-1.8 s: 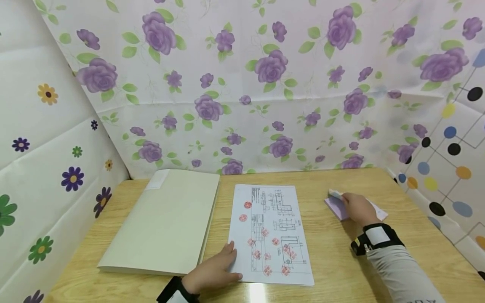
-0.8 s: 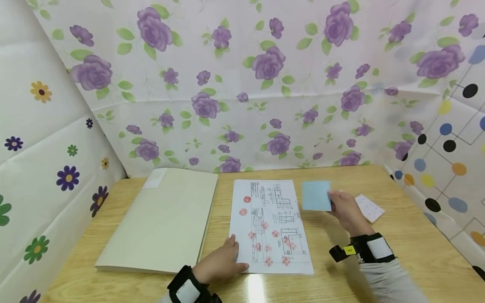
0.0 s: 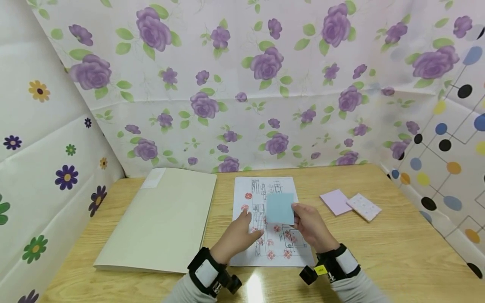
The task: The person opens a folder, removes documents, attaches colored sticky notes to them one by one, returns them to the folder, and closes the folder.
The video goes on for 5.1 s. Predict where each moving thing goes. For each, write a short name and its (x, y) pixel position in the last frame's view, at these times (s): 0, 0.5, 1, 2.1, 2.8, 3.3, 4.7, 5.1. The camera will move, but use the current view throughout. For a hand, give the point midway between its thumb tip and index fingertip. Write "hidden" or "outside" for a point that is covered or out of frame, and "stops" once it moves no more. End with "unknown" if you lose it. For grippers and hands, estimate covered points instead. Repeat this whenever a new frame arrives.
blue sticky note pad: (280, 209) (266, 211) (266, 211) (267, 213) (272, 211) (274, 210) (304, 207) (321, 206)
single blue sticky note: hidden hidden hidden (262, 210) (258, 206) (253, 204) (246, 202) (247, 202)
left hand: (253, 221) (265, 214) (267, 216) (261, 219) (250, 207) (242, 203) (234, 201) (235, 201)
right hand: (287, 203) (269, 207) (267, 208) (266, 208) (273, 208) (277, 208) (310, 207) (327, 206)

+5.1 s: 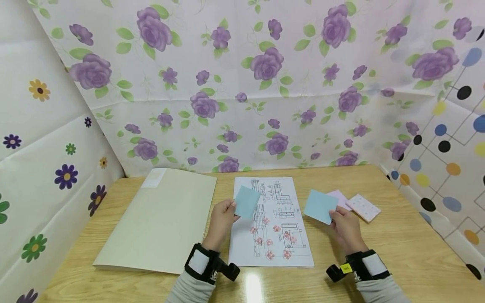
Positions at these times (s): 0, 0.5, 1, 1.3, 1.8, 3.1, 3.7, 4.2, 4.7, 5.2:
blue sticky note pad: (321, 206) (327, 214) stops
single blue sticky note: (246, 202) (246, 202) (245, 201) (244, 201) (244, 199) (261, 215) (257, 210) (248, 210) stops
left hand: (234, 201) (234, 200) (233, 200) (232, 200) (232, 198) (253, 208) (243, 197) (236, 198) stops
right hand: (326, 207) (332, 211) (341, 208) (333, 205) (296, 197) (265, 203) (263, 199) (256, 204) stops

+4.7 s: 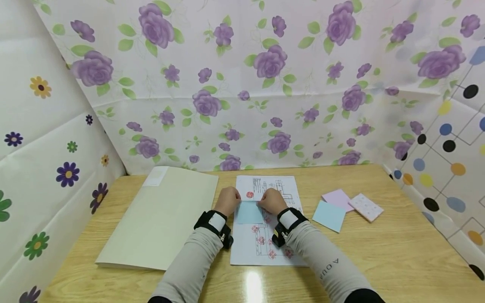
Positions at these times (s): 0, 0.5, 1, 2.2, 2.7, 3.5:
left hand: (237, 200) (237, 200) (237, 200) (244, 205) stops
right hand: (258, 204) (258, 204) (257, 204) (244, 211) (252, 210) (255, 210)

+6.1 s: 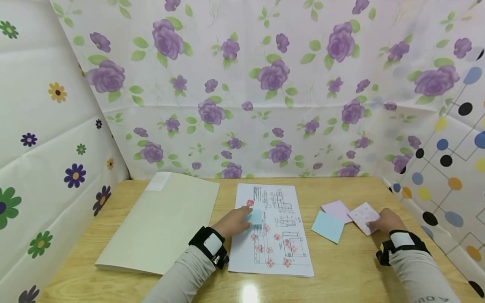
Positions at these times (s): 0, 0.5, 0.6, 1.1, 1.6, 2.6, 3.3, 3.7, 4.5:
pink sticky note pad with patterned backing: (365, 217) (363, 213) (362, 212) (360, 208) (328, 197) (285, 216) (282, 218) (272, 209) (268, 208)
left hand: (249, 215) (248, 215) (248, 215) (249, 214) (254, 210) (267, 206) (266, 210) (259, 204) (266, 209)

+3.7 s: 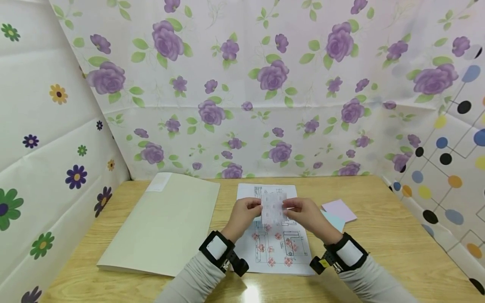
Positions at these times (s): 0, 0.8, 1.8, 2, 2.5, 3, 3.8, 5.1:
pink sticky note pad with patterned backing: (273, 208) (268, 208) (269, 210) (269, 210) (270, 213) (270, 214) (273, 213) (284, 206)
single pink sticky note: hidden hidden hidden hidden (267, 210) (266, 208) (262, 208) (258, 203)
left hand: (260, 203) (267, 208) (266, 209) (266, 210) (266, 212) (263, 210) (257, 205) (248, 200)
right hand: (279, 206) (262, 210) (262, 210) (263, 211) (265, 213) (266, 211) (273, 210) (291, 206)

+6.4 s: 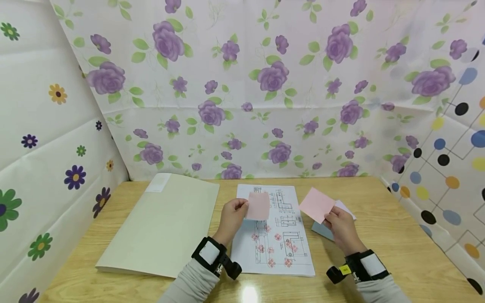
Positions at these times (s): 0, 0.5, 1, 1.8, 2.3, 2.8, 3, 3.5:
pink sticky note pad with patterned backing: (317, 205) (323, 215) stops
single pink sticky note: (258, 206) (258, 206) (259, 206) (265, 206) (271, 203) (271, 204) (273, 205) (275, 207)
left hand: (246, 203) (247, 203) (248, 203) (255, 202) (266, 204) (270, 207) (273, 208) (259, 198)
right hand: (320, 208) (326, 214) (336, 213) (281, 212) (273, 206) (273, 207) (275, 207) (282, 206)

